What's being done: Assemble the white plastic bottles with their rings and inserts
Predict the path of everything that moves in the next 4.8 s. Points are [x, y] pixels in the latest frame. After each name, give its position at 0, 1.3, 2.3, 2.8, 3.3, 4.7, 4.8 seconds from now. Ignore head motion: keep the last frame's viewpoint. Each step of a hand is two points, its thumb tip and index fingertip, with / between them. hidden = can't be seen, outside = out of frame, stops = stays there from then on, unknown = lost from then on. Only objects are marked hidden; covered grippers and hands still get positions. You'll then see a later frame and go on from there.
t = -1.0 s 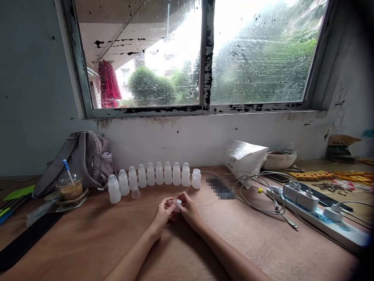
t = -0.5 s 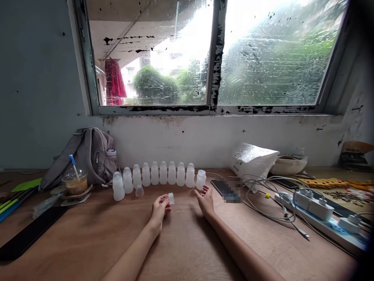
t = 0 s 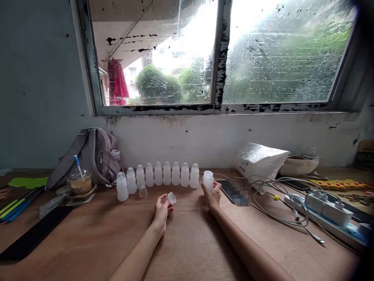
white plastic bottle: [208, 182] [188, 207] [186, 218] [187, 220] [194, 206] [199, 211] [200, 211]
white ring with clear teat: [171, 198] [173, 201] [172, 209] [175, 209] [181, 196] [184, 204] [185, 205]
clear bottle cap: [143, 191] [143, 191] [143, 191] [143, 191] hidden [177, 203] [178, 203]
left hand: [168, 198]/[167, 195] [171, 197]/[171, 198] [171, 194]/[177, 202] [174, 199]/[169, 198] [152, 196]/[150, 183] [183, 210]/[181, 198] [184, 211]/[181, 199]
right hand: [201, 184]/[210, 182] [189, 208]/[189, 199] [186, 221]/[184, 210] [190, 206]/[185, 215] [198, 196]/[195, 201] [206, 200]/[204, 202] [206, 200]/[204, 202]

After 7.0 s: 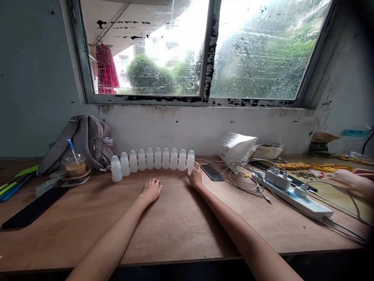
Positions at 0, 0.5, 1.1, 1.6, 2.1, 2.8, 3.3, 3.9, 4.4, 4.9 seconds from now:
white plastic bottle: [116, 170] [116, 165] [135, 166] [173, 187] [173, 185] [162, 184] [164, 183] [176, 186] [169, 183] [167, 187]
clear bottle cap: hidden hidden [141, 158] [181, 186] [183, 180] [189, 176] stops
white screw ring: hidden hidden hidden hidden hidden [169, 174] [170, 173] [172, 171] [173, 169] [178, 174]
left hand: [162, 186]/[161, 184] [126, 165]/[111, 158] [138, 172]/[131, 164] [173, 193]/[173, 181] [175, 192]/[173, 187] [164, 177]/[170, 185] [166, 178]/[171, 183] [181, 193]/[177, 187] [169, 178]/[177, 184] [168, 178]/[176, 188]
right hand: [188, 170]/[193, 164] [179, 185]/[177, 175] [178, 183]/[177, 173] [179, 176]/[183, 185] [182, 172]/[185, 181] [186, 177]/[189, 170] [187, 174]/[187, 167] [176, 174]/[175, 176] [179, 170]/[174, 172] [183, 169]/[181, 171]

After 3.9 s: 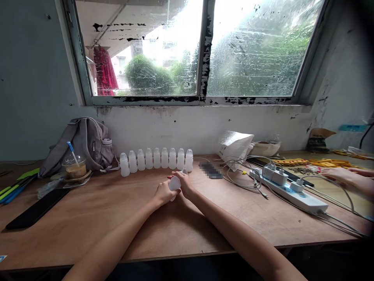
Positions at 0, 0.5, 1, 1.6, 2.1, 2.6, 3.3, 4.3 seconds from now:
white plastic bottle: [174, 184] [167, 181] [166, 185] [114, 169] [116, 169] [116, 172] stops
white screw ring: [170, 170] [171, 168] [175, 173] [176, 185] [175, 184] [168, 182] [167, 184] [143, 176]
left hand: [179, 191]/[176, 185] [167, 176]/[175, 182] [166, 176]/[174, 186] [120, 169]/[112, 167] [123, 167]/[111, 162] [171, 187]/[171, 176] [170, 189]/[170, 181] [151, 180]/[150, 176]
right hand: [174, 173]/[173, 174] [177, 168]/[172, 170] [181, 167]/[179, 169] [173, 180]/[174, 181] [173, 181]/[174, 181] [172, 183]/[171, 180] [173, 185]/[168, 182] [174, 186]/[169, 185]

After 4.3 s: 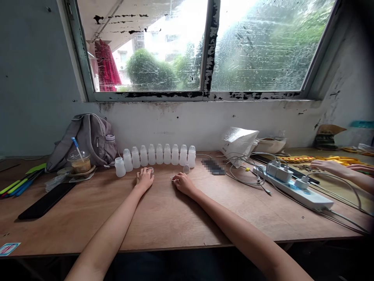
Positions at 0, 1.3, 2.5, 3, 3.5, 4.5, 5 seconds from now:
white screw ring: [146, 171] [153, 169] stops
clear teat insert: [174, 179] [165, 168] stops
white plastic bottle: [128, 161] [128, 160] [158, 172] [171, 181] [178, 189] [167, 179] [167, 182]
clear bottle cap: hidden hidden [157, 160] [174, 164] [191, 158] hidden hidden
white screw ring: hidden hidden hidden hidden [181, 177] [168, 168] [169, 172]
clear teat insert: hidden hidden hidden hidden [183, 171] [168, 163] hidden
left hand: [153, 175]/[153, 172] [131, 155]/[127, 147] [164, 171]/[157, 162] [176, 182]/[176, 175] [183, 189]/[186, 184] [173, 178]/[170, 172] [175, 182]/[174, 174]
right hand: [177, 181]/[172, 180] [166, 176]/[166, 176] [186, 167]/[185, 163] [169, 160]/[170, 163] [193, 151]/[187, 152] [171, 161]/[168, 158] [165, 166]/[166, 168]

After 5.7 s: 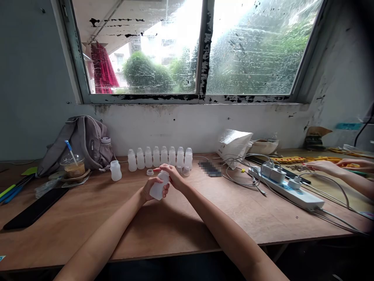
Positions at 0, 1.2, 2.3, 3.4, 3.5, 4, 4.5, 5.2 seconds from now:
white plastic bottle: [159, 187] [155, 185] [126, 163] [124, 166] stops
white screw ring: [164, 175] [164, 174] [169, 180] [166, 178] [166, 178] [163, 178] [156, 176] [147, 173]
clear teat insert: hidden [167, 171] [168, 175] [168, 176] [168, 176] [167, 177] [167, 175] [165, 179]
left hand: [163, 181]/[168, 182] [159, 174]/[165, 183] [131, 157]/[125, 154] [155, 173]/[155, 168] [154, 173]/[155, 170] [165, 178]/[168, 173] [158, 176]/[160, 173] [146, 175]/[147, 170]
right hand: [161, 166]/[159, 171] [168, 167]/[166, 169] [167, 176]/[166, 175] [168, 177]/[166, 175] [168, 177]/[166, 175] [169, 177]/[166, 175] [170, 176]/[167, 172] [168, 180]/[164, 179]

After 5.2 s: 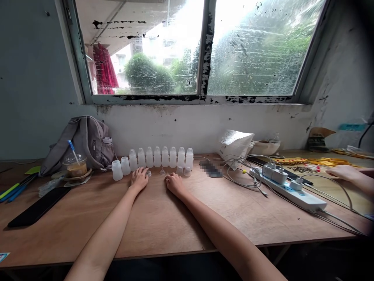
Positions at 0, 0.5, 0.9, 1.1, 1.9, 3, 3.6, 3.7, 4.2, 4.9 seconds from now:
white plastic bottle: [133, 160] [133, 160] [133, 160] [133, 160] [133, 160] [133, 160] [133, 160] [133, 160] [138, 159] [165, 176]
left hand: [147, 175]/[148, 170] [149, 176]/[148, 174] [150, 175]/[150, 172] [160, 172]/[158, 170] [159, 174]/[155, 171] [155, 175]/[150, 169] [136, 161]/[132, 150] [133, 159]/[131, 149] [141, 155]/[137, 151] [170, 179]/[166, 168]
right hand: [169, 180]/[165, 179] [167, 178]/[167, 177] [166, 178]/[166, 176] [166, 177]/[167, 174] [165, 177]/[163, 173] [173, 174]/[171, 169] [172, 174]/[170, 171] [173, 174]/[170, 171] [173, 172]/[170, 167] [158, 163]/[159, 163]

